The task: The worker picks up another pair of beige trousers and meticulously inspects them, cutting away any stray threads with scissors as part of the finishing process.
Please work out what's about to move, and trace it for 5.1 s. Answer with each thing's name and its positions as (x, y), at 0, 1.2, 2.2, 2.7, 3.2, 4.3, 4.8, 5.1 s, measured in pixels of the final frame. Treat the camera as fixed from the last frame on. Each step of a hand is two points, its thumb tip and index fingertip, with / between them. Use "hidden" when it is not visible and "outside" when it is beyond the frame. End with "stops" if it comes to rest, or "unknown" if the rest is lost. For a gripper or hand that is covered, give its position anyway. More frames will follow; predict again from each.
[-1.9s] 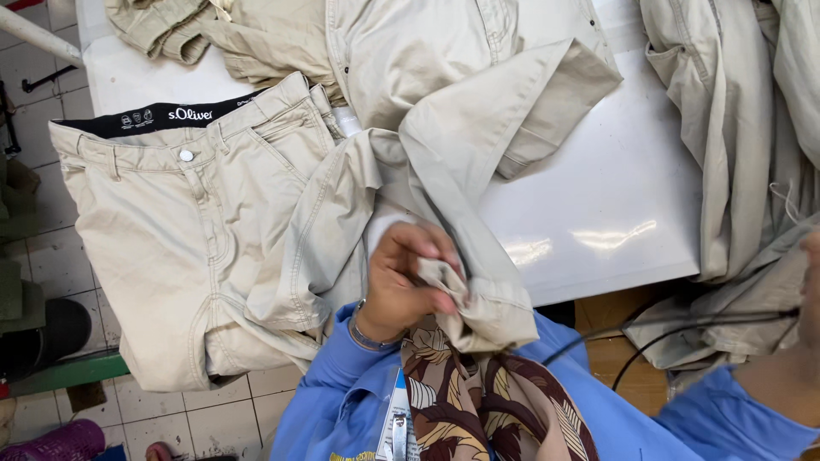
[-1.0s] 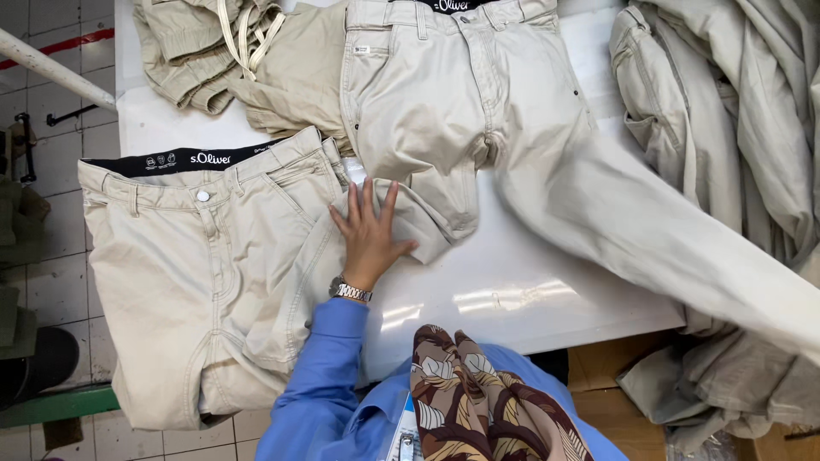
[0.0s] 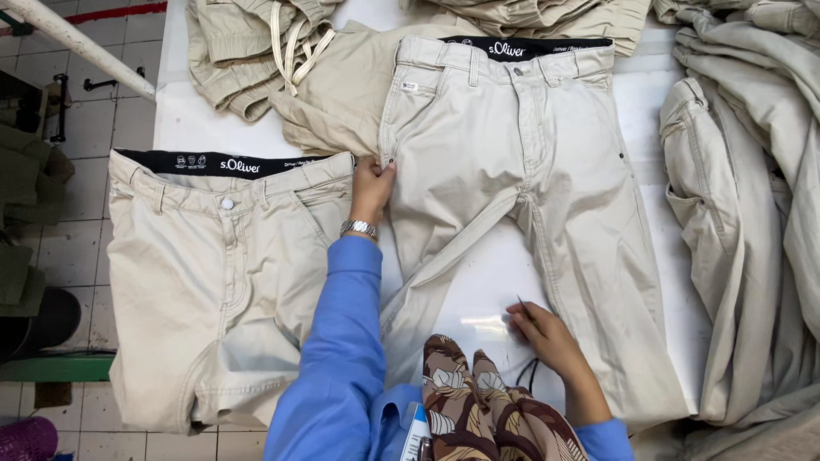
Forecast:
beige trousers with black waistband lining: (519, 186) (523, 262) (514, 353) (458, 350) (442, 366) (458, 367) (492, 346) (487, 314)
green-handled thread snips on black cord: (528, 316) (684, 292) outside outside outside (630, 441) (592, 371) (613, 378)
left hand: (398, 166)/(391, 166) (420, 383)/(412, 315) (523, 294)/(516, 295) (277, 299)/(300, 290) (240, 340)/(268, 331) (325, 317)/(344, 327) (441, 353)/(424, 306) (535, 416)/(514, 408)
right hand: (519, 320)/(511, 317) (649, 294)/(669, 297) outside outside outside (582, 423)/(572, 426) (541, 364)/(562, 329) (557, 353)/(576, 343)

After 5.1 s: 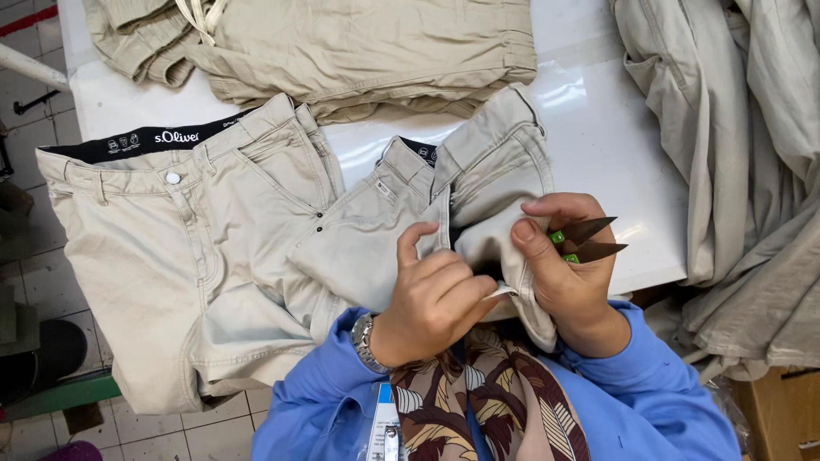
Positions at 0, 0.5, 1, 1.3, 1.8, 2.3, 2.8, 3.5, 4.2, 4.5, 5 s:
beige trousers with black waistband lining: (442, 211) (441, 234) (446, 230) (450, 231) (449, 222) (448, 220) (530, 210) (534, 245) (499, 216) (477, 234) (478, 238)
green-handled thread snips on black cord: (577, 243) (585, 273) (634, 376) (586, 350) (590, 293) (560, 268) (669, 171) (677, 143) (656, 115) (626, 199) (546, 208)
left hand: (503, 294)/(484, 294) (484, 321)/(502, 343) (506, 300)/(512, 324) (515, 293)/(523, 318) (512, 269)/(524, 285) (518, 272)/(529, 290) (451, 212)/(428, 186) (429, 300)/(445, 300) (444, 335)/(440, 315) (453, 299)/(441, 298) (445, 199)/(438, 195)
right hand: (520, 234)/(537, 219) (533, 267)/(531, 249) (587, 340)/(589, 343) (560, 290)/(560, 277) (563, 296)/(579, 254) (560, 286)/(567, 258) (642, 160)/(649, 154) (664, 136)/(643, 123) (617, 106)/(627, 91) (612, 211)/(611, 204) (536, 209)/(527, 207)

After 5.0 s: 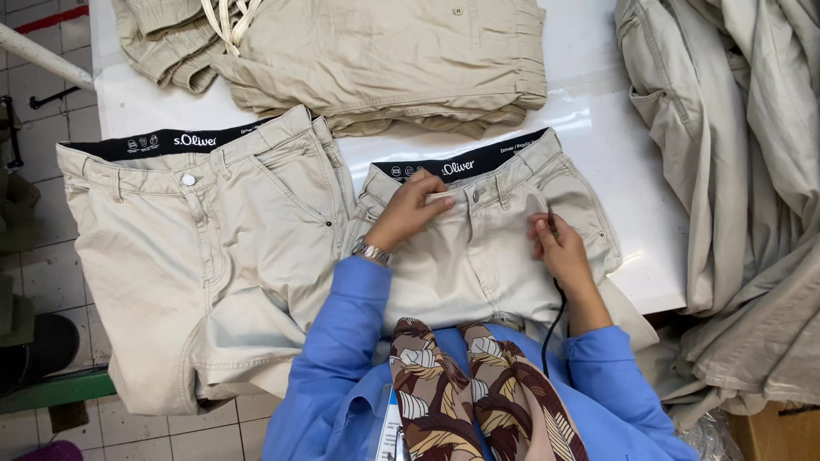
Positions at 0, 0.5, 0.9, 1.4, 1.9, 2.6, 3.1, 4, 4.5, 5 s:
beige trousers with black waistband lining: (484, 250) (473, 269) (490, 237) (495, 237) (495, 242) (487, 241) (481, 238) (453, 252) stops
green-handled thread snips on black cord: (552, 224) (516, 215) (510, 231) (492, 251) (493, 262) (546, 245) (550, 264) (558, 259) (524, 317) (518, 323)
left hand: (454, 210)/(446, 206) (439, 268)/(432, 257) (471, 259)/(478, 251) (469, 263)/(461, 262) (461, 252)/(458, 260) (437, 228)/(437, 230) (499, 305)/(490, 300) (474, 329)/(482, 310) (485, 345)/(489, 327) (491, 349)/(481, 343)
right hand: (542, 224)/(533, 222) (479, 219)/(478, 222) (479, 241)/(487, 253) (471, 258)/(478, 279) (471, 263)/(473, 277) (526, 249)/(522, 259) (515, 262)/(519, 288) (546, 279)/(551, 231) (542, 326)/(518, 297) (530, 330)/(514, 300)

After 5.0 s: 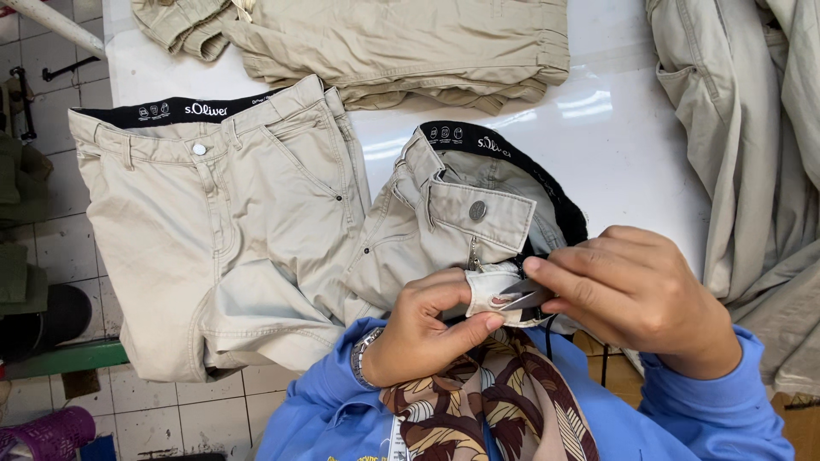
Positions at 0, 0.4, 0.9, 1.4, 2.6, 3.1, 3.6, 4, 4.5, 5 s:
green-handled thread snips on black cord: (530, 295) (527, 287) (574, 280) (553, 246) (525, 288) (579, 293) (612, 337) (564, 299) (555, 293) (531, 298)
left hand: (500, 322)/(490, 317) (499, 324)/(495, 318) (492, 315)/(493, 302) (489, 284)/(485, 282) (466, 299)/(484, 291) (466, 310)/(482, 305) (471, 310)/(486, 306) (468, 311)/(485, 307) (475, 312)/(489, 309) (483, 311)/(498, 301)
right hand: (542, 302)/(527, 271) (538, 299)/(522, 270) (551, 305)/(545, 260) (511, 255)/(511, 264) (534, 300)/(519, 263) (560, 320)/(550, 273) (549, 324)/(545, 324) (553, 317)/(542, 283) (547, 306)/(540, 282) (546, 307)/(544, 291)

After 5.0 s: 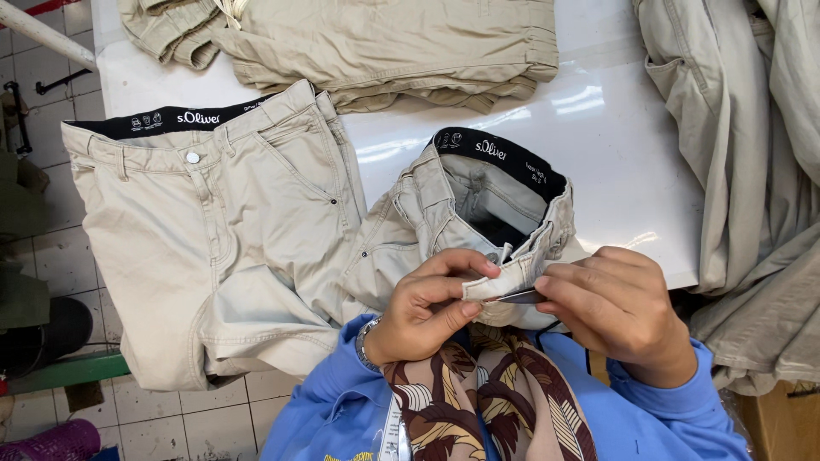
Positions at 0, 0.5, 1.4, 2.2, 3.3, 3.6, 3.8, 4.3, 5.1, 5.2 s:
beige trousers with black waistband lining: (471, 233) (470, 233) (494, 253) (500, 242) (513, 259) (507, 259) (483, 263) (482, 273) (557, 108) (514, 181)
green-handled thread snips on black cord: (525, 296) (534, 306) (580, 325) (550, 279) (697, 212) (673, 214) (592, 268) (594, 155) (819, 167) (688, 227)
left hand: (479, 310)/(493, 299) (477, 316)/(492, 306) (483, 258)/(504, 239) (480, 283)/(476, 287) (404, 255)/(428, 273) (403, 261)/(435, 277) (435, 258)/(455, 277) (451, 450)/(402, 418) (390, 203)/(358, 199) (408, 269)/(383, 275)
right hand: (541, 305)/(538, 288) (554, 318)/(557, 297) (527, 339)/(529, 326) (517, 296)/(512, 250) (668, 207)/(653, 207) (631, 206)/(642, 182) (546, 268)/(558, 209) (561, 171)/(571, 138) (733, 191)/(738, 180) (662, 233)/(667, 227)

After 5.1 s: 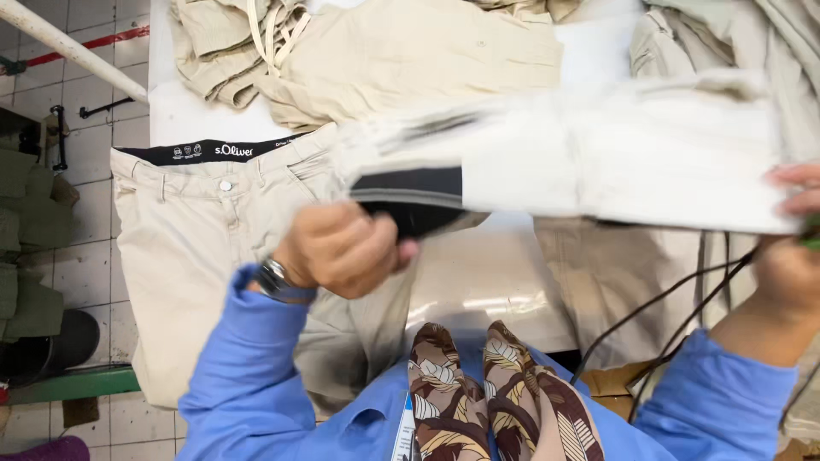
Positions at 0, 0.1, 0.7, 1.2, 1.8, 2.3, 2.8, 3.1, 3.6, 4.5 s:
beige trousers with black waistband lining: (564, 166) (524, 226) (530, 241) (504, 264) (501, 269) (505, 266) (496, 278) (503, 286) (491, 289) (497, 282)
green-handled thread snips on black cord: (810, 230) (690, 279) (501, 271) (517, 272) (549, 274) (502, 286) (536, 284) (543, 266) (535, 283) (540, 343)
left hand: (413, 244)/(384, 238) (421, 304)/(398, 308) (419, 230)/(425, 223) (441, 297)/(456, 296) (441, 287)/(444, 265) (443, 286)/(446, 272) (443, 344)/(456, 330) (425, 288)/(439, 267) (471, 332)/(474, 328) (461, 363)/(455, 369)
right hand: (731, 247)/(735, 238) (666, 283)/(670, 277) (506, 281)/(498, 276) (511, 312)/(517, 288) (499, 282)/(507, 278) (483, 275)/(469, 264) (506, 288)/(499, 277) (505, 282)/(505, 241) (503, 293)/(499, 260) (499, 338)/(482, 339)

